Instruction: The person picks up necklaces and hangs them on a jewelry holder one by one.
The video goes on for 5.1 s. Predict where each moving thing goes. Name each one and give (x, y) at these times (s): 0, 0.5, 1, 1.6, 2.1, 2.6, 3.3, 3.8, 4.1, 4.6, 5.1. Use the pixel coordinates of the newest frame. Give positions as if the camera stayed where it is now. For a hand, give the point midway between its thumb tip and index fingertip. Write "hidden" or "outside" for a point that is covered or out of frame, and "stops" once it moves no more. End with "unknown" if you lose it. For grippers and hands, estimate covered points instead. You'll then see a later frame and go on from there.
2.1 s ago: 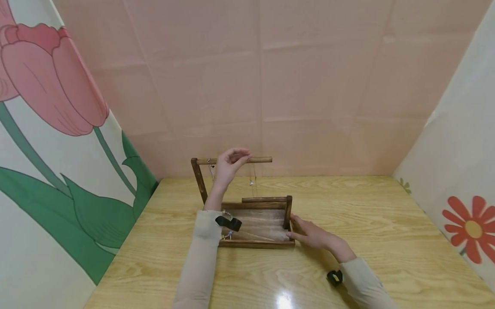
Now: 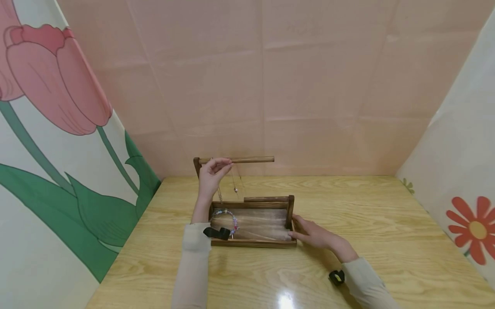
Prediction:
left hand: (239, 164) (240, 166) (240, 169) (241, 173) (240, 176) (240, 180) (243, 190) (245, 194) (246, 197) (246, 206) (244, 216)

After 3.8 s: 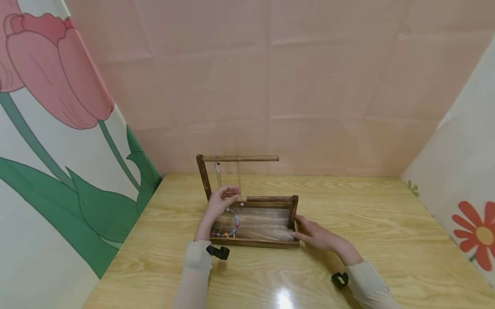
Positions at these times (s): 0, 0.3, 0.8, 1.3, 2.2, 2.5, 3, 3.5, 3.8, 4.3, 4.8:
left hand: (247, 193) (248, 196) (248, 205) (246, 215) (244, 227) (245, 228) (243, 228) (243, 229) (245, 229) (246, 226) (244, 224)

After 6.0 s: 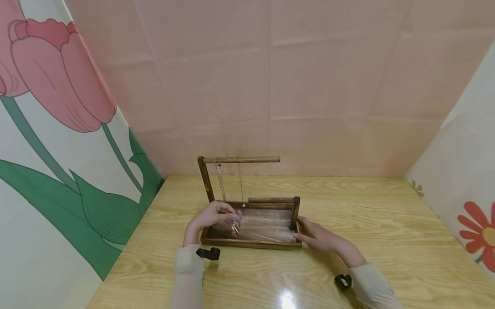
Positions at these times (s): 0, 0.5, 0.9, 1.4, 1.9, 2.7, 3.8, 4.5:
colorful beaded necklace: (235, 224) (237, 220) (237, 215) (234, 206) (235, 198) (241, 191) (255, 183) (264, 179)
left hand: (245, 217) (245, 212) (245, 208) (243, 198) (244, 189) (251, 181) (265, 172) (273, 168)

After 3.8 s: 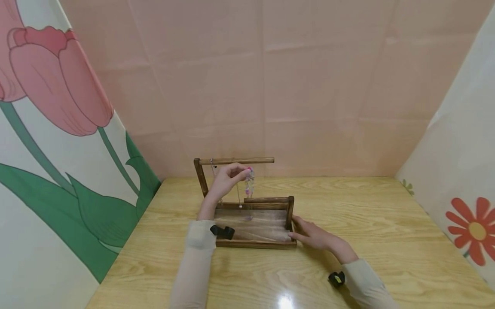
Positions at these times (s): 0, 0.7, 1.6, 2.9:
colorful beaded necklace: (249, 183) (258, 179) (266, 176) (273, 170)
left hand: (258, 172) (266, 167) (277, 163) (283, 155)

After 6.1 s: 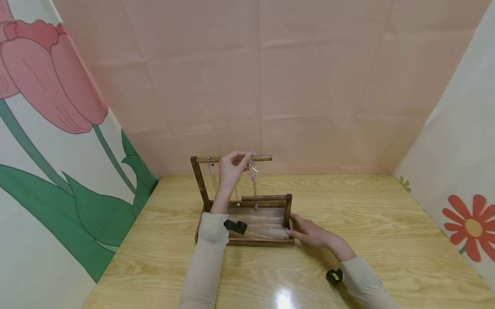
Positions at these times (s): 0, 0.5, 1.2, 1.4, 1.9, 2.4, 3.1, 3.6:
left hand: (261, 155) (263, 155) (263, 160) (263, 160) (262, 161) (263, 163) (259, 170) (259, 175)

